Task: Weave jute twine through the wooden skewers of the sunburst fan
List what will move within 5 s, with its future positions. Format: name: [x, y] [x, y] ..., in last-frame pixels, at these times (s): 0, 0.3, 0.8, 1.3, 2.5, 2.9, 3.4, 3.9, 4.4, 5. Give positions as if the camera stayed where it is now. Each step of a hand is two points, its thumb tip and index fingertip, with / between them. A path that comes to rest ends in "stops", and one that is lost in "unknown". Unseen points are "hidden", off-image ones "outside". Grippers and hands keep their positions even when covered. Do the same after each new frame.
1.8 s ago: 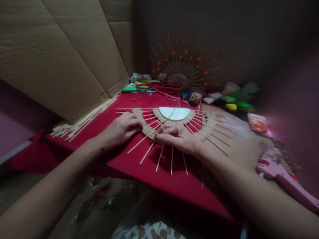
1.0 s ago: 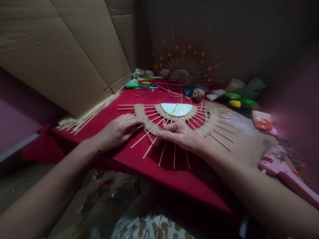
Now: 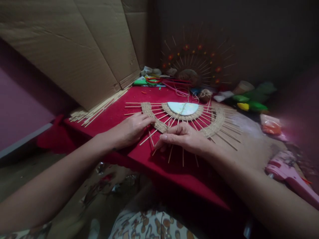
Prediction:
jute twine strand: [153, 146] [146, 149] [142, 154] [143, 157] [182, 134] [189, 133] [225, 115] [227, 116] [181, 136] [176, 144]
left hand: [147, 126]/[157, 124] [149, 125]/[157, 123] [150, 126]/[158, 125] [149, 126]/[158, 125] [150, 125]/[155, 123] [170, 136]/[166, 140] [171, 137]/[166, 142] [169, 136]/[164, 141] [169, 136]/[166, 141] [155, 143]/[163, 138]
right hand: [158, 138]/[158, 150] [152, 146]/[150, 155] [146, 158]/[152, 169] [146, 161]/[150, 171] [185, 133]/[186, 143] [203, 127]/[202, 137] [236, 104]/[238, 105] [239, 108]/[242, 108] [183, 139]/[182, 142] [182, 147]/[177, 148]

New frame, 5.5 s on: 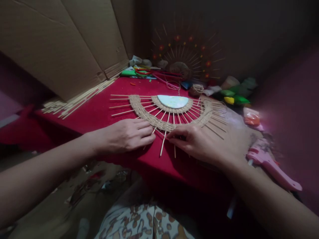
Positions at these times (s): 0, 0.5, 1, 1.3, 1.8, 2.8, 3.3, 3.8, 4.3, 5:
half-woven sunburst skewer fan: [172, 114] [172, 114] [172, 113] [172, 113] [170, 115] [173, 112] [173, 111] [171, 113] [170, 108] [166, 109]
jute twine strand: [165, 137] [166, 140] [171, 136] [163, 152] [165, 154] [180, 132] [181, 135] [184, 136] [181, 145] [198, 128]
left hand: [147, 139]/[153, 144] [146, 138]/[156, 141] [147, 138]/[154, 140] [148, 137]/[155, 139] [147, 137]/[153, 141] [171, 125]/[169, 123] [171, 130]/[174, 123] [171, 132]/[177, 125] [171, 126]/[178, 121] [165, 126]/[172, 121]
right hand: [171, 140]/[165, 141] [173, 142]/[170, 147] [178, 138]/[173, 142] [171, 154]/[165, 158] [174, 155]/[170, 161] [186, 133]/[182, 135] [188, 137]/[186, 141] [189, 139]/[188, 142] [190, 150]/[184, 154] [203, 130]/[206, 137]

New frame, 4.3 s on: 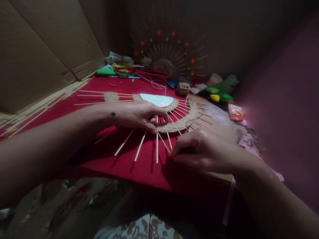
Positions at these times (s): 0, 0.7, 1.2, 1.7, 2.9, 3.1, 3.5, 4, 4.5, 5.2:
jute twine strand: [170, 154] [188, 132] [179, 128] [182, 133] [187, 158] [186, 158] [188, 130] [185, 127] [184, 127] [207, 138]
left hand: [158, 132]/[166, 125] [152, 132]/[159, 126] [150, 130]/[154, 126] [159, 135]/[163, 126] [159, 136]/[162, 126] [158, 136]/[161, 127] [156, 138]/[161, 128] [167, 128]/[164, 124] [176, 135]/[175, 122] [179, 125]/[176, 115]
right hand: [180, 159]/[174, 165] [193, 134]/[197, 141] [182, 129]/[183, 133] [184, 134]/[182, 136] [194, 161]/[204, 169] [194, 162]/[199, 167] [193, 130]/[196, 136] [189, 129]/[190, 134] [187, 128]/[187, 133] [211, 139]/[210, 142]

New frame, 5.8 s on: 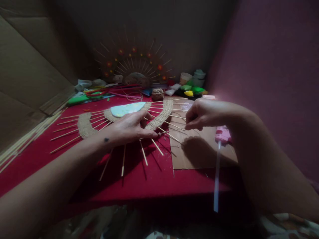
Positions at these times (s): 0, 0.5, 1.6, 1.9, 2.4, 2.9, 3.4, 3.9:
half-woven sunburst skewer fan: [129, 120] [127, 119] [129, 126] [130, 126] [129, 127] [127, 127] [124, 124] [127, 127]
jute twine strand: [184, 129] [184, 129] [174, 117] [173, 117] [180, 112] [183, 116] [190, 128] [186, 109]
left hand: [158, 134]/[152, 121] [157, 131]/[152, 124] [155, 138]/[152, 135] [171, 126]/[163, 120] [168, 128]/[160, 121] [167, 129]/[159, 124] [167, 124]/[159, 120] [166, 128]/[159, 125]
right hand: [187, 129]/[191, 132] [188, 130]/[191, 134] [174, 117]/[175, 118] [174, 117]/[174, 118] [181, 112]/[182, 113] [190, 118]/[186, 121] [195, 127]/[196, 130] [186, 107]/[188, 108]

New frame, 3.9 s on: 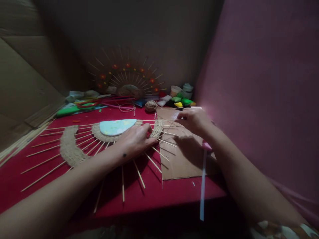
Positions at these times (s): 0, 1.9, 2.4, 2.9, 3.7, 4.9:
half-woven sunburst skewer fan: [118, 139] [133, 140] [126, 137] [126, 136] [127, 138] [127, 134]
jute twine strand: [175, 120] [178, 124] [167, 132] [173, 131] [173, 131] [173, 118]
left hand: [157, 139]/[150, 136] [79, 157]/[83, 144] [89, 129]/[85, 130] [161, 147]/[161, 134] [159, 148]/[161, 131] [163, 140]/[161, 131]
right hand: [176, 119]/[177, 120] [178, 124]/[181, 127] [170, 131]/[169, 135] [176, 132]/[175, 134] [174, 135]/[176, 136] [175, 116]/[174, 119]

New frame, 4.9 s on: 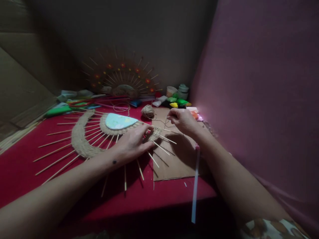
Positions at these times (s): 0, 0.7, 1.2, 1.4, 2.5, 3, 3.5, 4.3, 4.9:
jute twine strand: [167, 119] [156, 134] [162, 131] [161, 133] [153, 134] [151, 135] [151, 133] stops
left hand: [155, 141]/[154, 132] [158, 145]/[159, 141] [159, 138]/[161, 141] [157, 134]/[157, 141] [152, 132]/[153, 136] [148, 134]/[150, 137] [148, 133]/[146, 133] [150, 132]/[149, 133] [151, 134]/[148, 138]
right hand: [168, 117]/[168, 119] [161, 142]/[157, 146] [178, 111]/[172, 110] [168, 131]/[165, 132] [155, 138]/[154, 139] [154, 138]/[155, 139] [155, 137]/[156, 138] stops

